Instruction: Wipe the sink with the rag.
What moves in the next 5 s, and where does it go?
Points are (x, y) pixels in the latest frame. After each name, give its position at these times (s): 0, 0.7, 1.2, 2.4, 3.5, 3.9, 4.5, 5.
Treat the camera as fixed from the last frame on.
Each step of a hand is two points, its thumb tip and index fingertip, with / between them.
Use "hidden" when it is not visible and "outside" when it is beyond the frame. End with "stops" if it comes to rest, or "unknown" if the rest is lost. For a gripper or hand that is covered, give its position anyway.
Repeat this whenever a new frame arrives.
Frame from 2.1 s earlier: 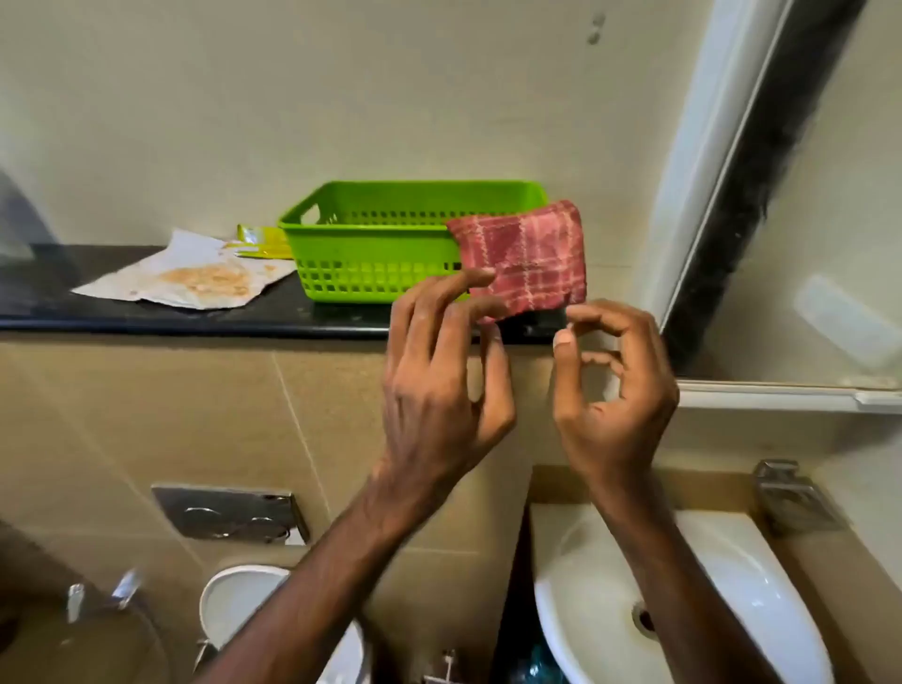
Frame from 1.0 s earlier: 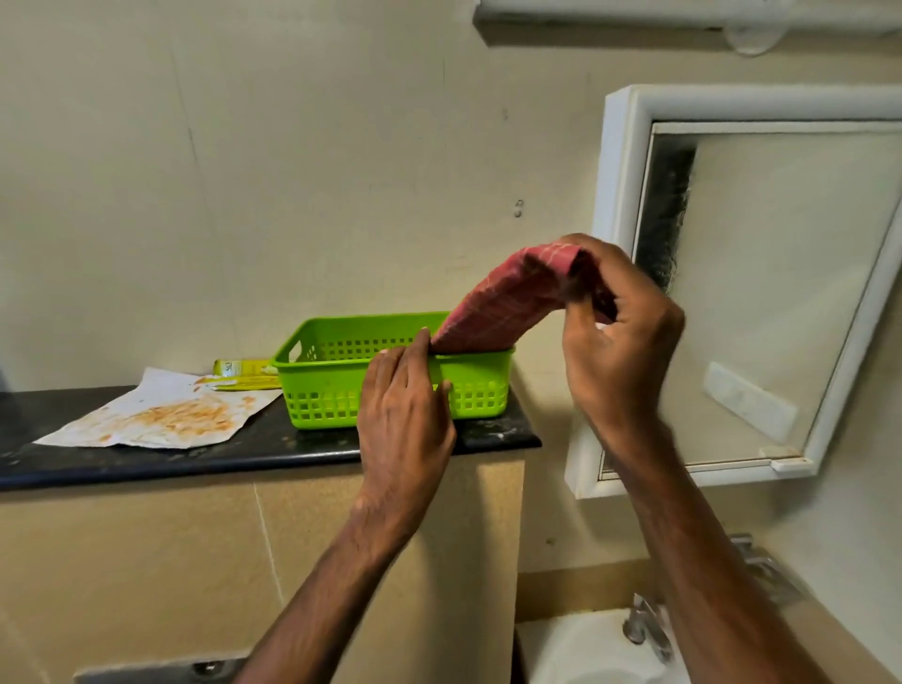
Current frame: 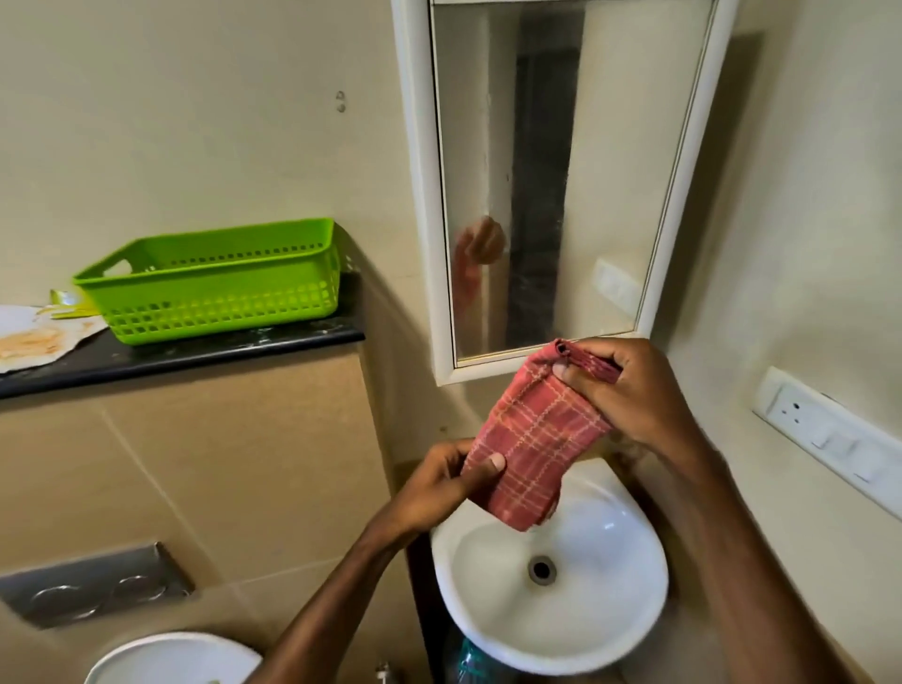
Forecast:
red checked rag: (538, 430) (457, 527) (482, 552) (464, 512) (452, 520) (466, 503) (488, 505) (497, 509)
left hand: (502, 460)/(513, 469) (443, 503)/(467, 528) (466, 490)/(485, 545) (442, 567)/(435, 544) (441, 538)/(432, 531) (450, 537)/(445, 525) (444, 538)/(448, 515) (440, 540)/(449, 517)
right hand: (554, 365)/(556, 350) (449, 539)/(453, 513) (480, 547)/(473, 526) (467, 541)/(455, 505) (457, 546)/(438, 519) (474, 527)/(457, 492) (496, 533)/(488, 493) (509, 530)/(497, 505)

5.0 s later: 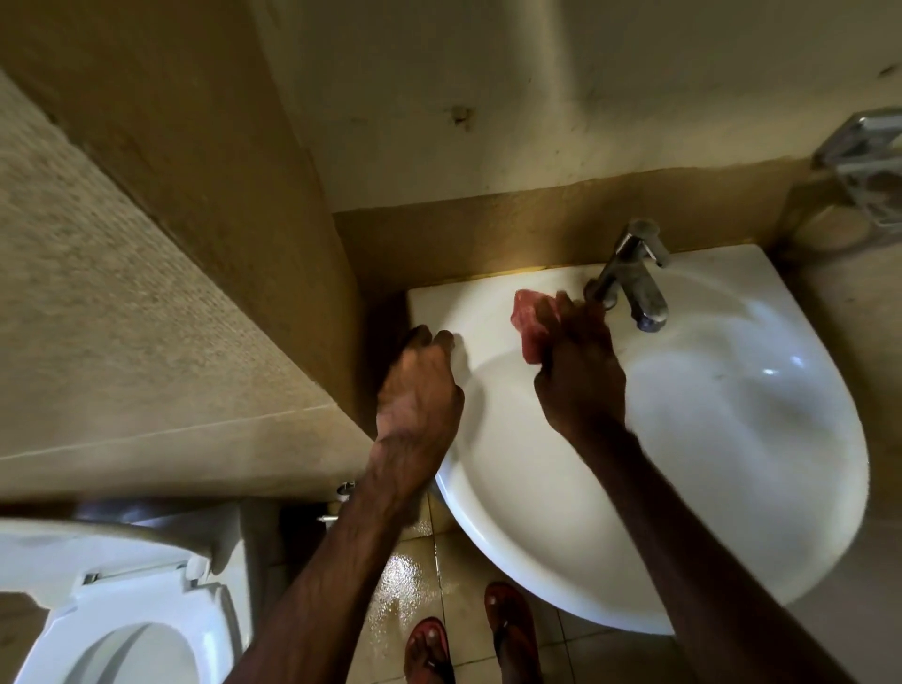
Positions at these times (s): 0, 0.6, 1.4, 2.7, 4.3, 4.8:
red checked rag: (550, 323) (475, 378) (467, 537) (491, 543) (576, 363) (486, 455)
left hand: (431, 374)/(451, 331) (416, 362)/(426, 341) (415, 350)/(425, 375) (434, 368)/(437, 406) (432, 382)/(420, 375) (437, 392)/(420, 365)
right hand: (563, 359)/(545, 314) (501, 418)/(456, 356) (478, 596)/(426, 532) (511, 597)/(463, 553) (554, 407)/(568, 394) (464, 479)/(479, 442)

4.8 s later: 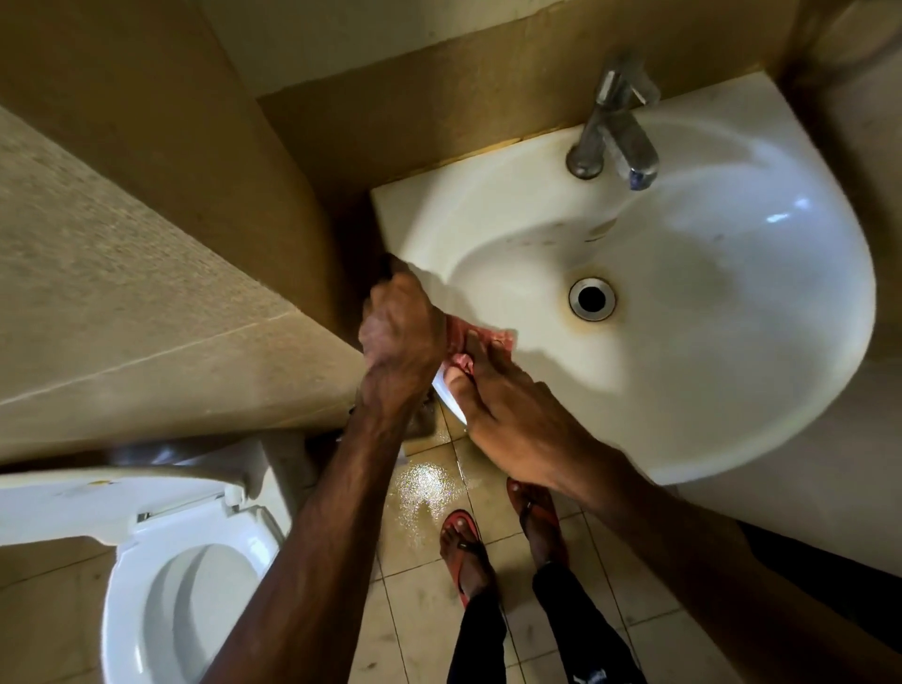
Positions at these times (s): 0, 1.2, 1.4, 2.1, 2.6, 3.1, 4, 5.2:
red checked rag: (476, 348) (508, 339) (523, 306) (550, 369) (562, 389) (567, 460) (558, 452) (613, 408)
left hand: (419, 294)/(398, 270) (420, 302)/(382, 251) (418, 297)/(380, 249) (426, 334)/(401, 275) (423, 332)/(402, 275) (420, 325)/(404, 276) (431, 344)/(410, 280) (519, 375)/(522, 332)
right hand: (456, 374)/(470, 338) (514, 365)/(502, 321) (531, 344)/(516, 299) (566, 385)/(540, 356) (585, 404)/(556, 380) (560, 502)/(563, 399) (558, 491)/(547, 412) (570, 425)/(578, 393)

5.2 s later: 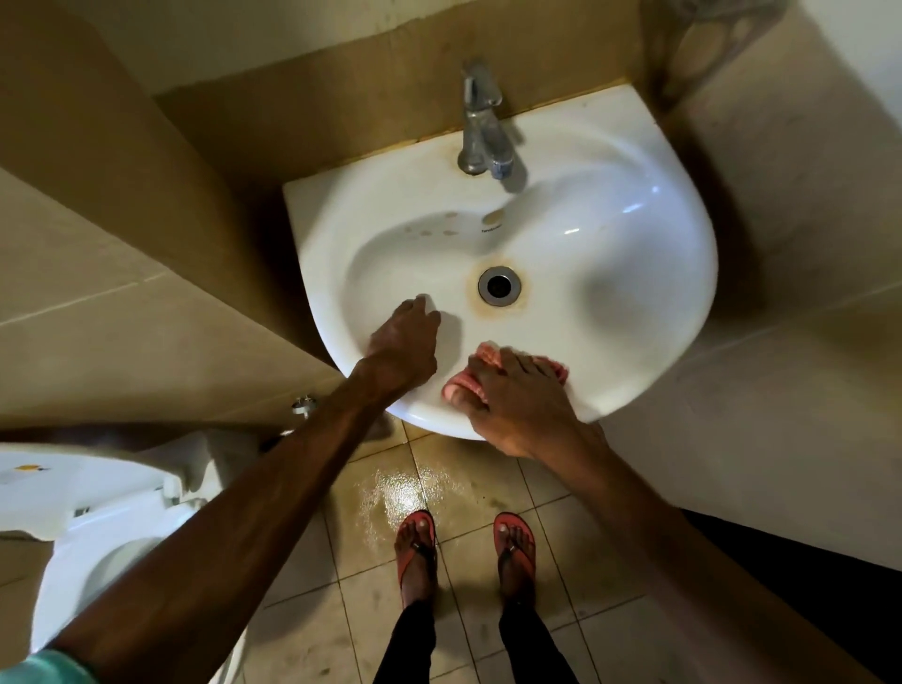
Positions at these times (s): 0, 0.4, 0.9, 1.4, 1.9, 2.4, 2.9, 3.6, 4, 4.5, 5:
red checked rag: (500, 375) (508, 351) (525, 377) (536, 329) (562, 374) (558, 357) (568, 401) (643, 356) (615, 374) (664, 328) (562, 301)
left hand: (423, 351)/(430, 313) (424, 346)/(430, 319) (422, 343)/(430, 316) (478, 359)/(473, 338) (469, 368)/(470, 330) (473, 370)/(472, 339) (467, 371)/(470, 345) (467, 369)/(466, 345) (469, 361)/(465, 337) (469, 363)/(468, 342) (478, 364)/(472, 338)
right hand: (456, 389)/(475, 365) (465, 368)/(484, 326) (486, 386)/(488, 381) (502, 353)/(508, 313) (528, 380)/(540, 362) (524, 360)/(550, 352) (531, 417)/(547, 376) (592, 368)/(672, 334) (559, 393)/(617, 353) (590, 341)/(617, 325) (515, 318)/(532, 270)

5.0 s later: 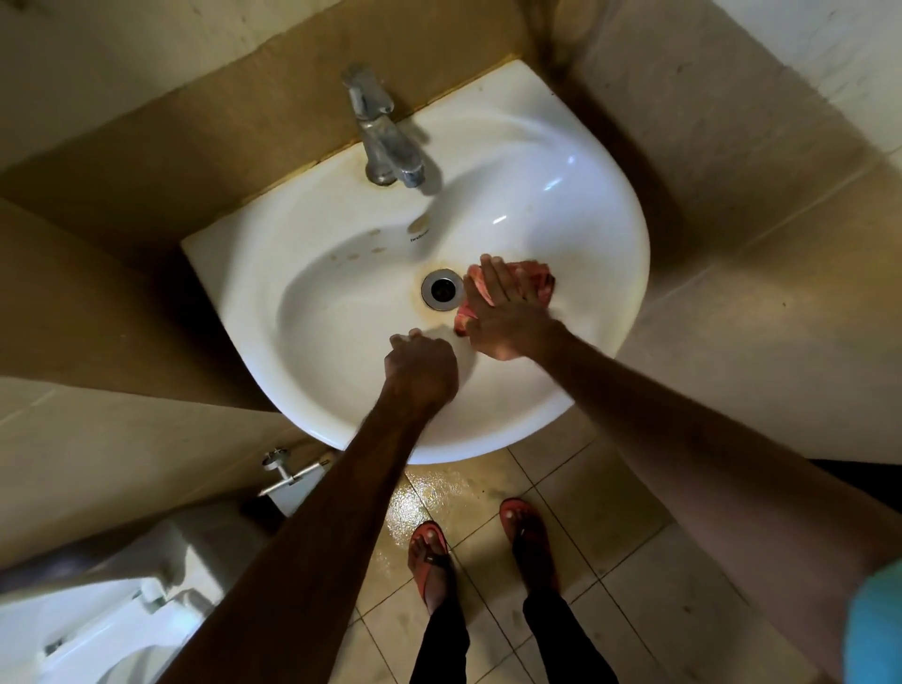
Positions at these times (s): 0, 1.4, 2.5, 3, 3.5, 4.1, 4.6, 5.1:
red checked rag: (507, 292) (443, 298) (617, 265) (613, 203) (616, 235) (533, 256) (531, 217) (543, 198)
left hand: (441, 377)/(429, 351) (393, 336)/(392, 315) (531, 341)/(522, 339) (532, 337)/(524, 326) (528, 340)/(518, 310) (523, 348)/(519, 336) (508, 341)/(495, 315) (462, 347)/(448, 328)
right hand: (466, 320)/(471, 267) (447, 324)/(417, 283) (590, 308)/(584, 260) (599, 247)/(608, 166) (592, 287)/(602, 215) (527, 302)/(500, 252) (524, 257)/(504, 220) (543, 230)/(517, 200)

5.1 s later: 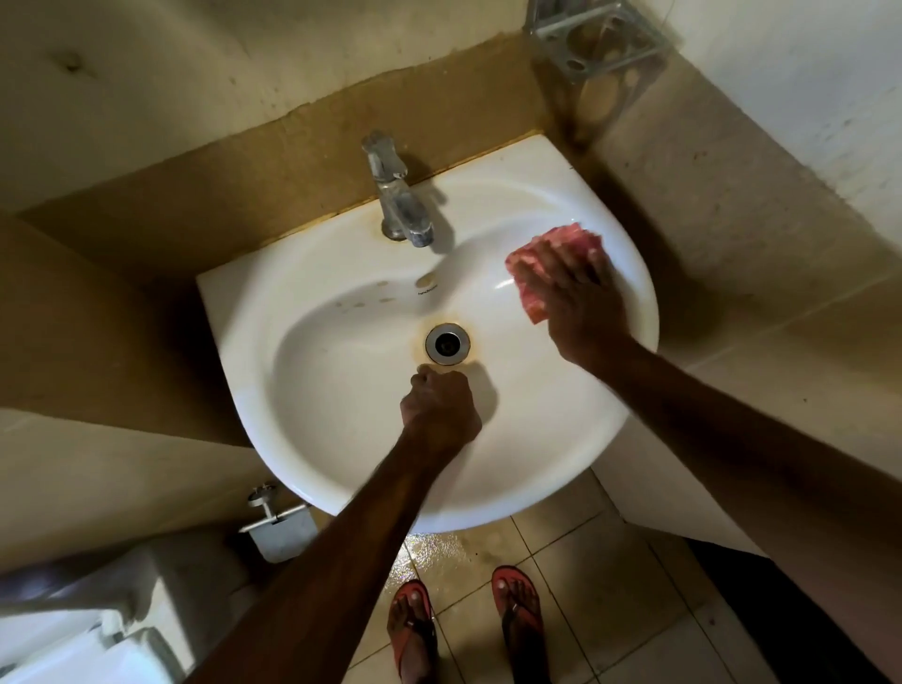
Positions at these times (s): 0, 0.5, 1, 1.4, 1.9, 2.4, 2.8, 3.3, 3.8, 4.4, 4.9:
red checked rag: (554, 267) (477, 309) (575, 246) (579, 240) (572, 217) (533, 167) (531, 163) (511, 182) (498, 199) (462, 200) (450, 186)
left hand: (457, 407)/(446, 385) (454, 393)/(443, 381) (460, 382)/(462, 366) (537, 359)/(517, 318) (539, 332)/(519, 283) (538, 328)/(518, 279) (535, 332)/(519, 277) (535, 332)/(520, 278) (537, 328)/(524, 279) (533, 334)/(518, 318) (527, 328)/(512, 310)
right hand: (551, 297)/(528, 265) (462, 355)/(456, 290) (574, 286)/(553, 254) (578, 284)/(558, 227) (571, 233)/(566, 201) (529, 186)/(523, 148) (528, 182)/(518, 154) (513, 198)/(497, 162) (500, 221)/(482, 183) (440, 228)/(433, 206) (444, 184)/(442, 168)

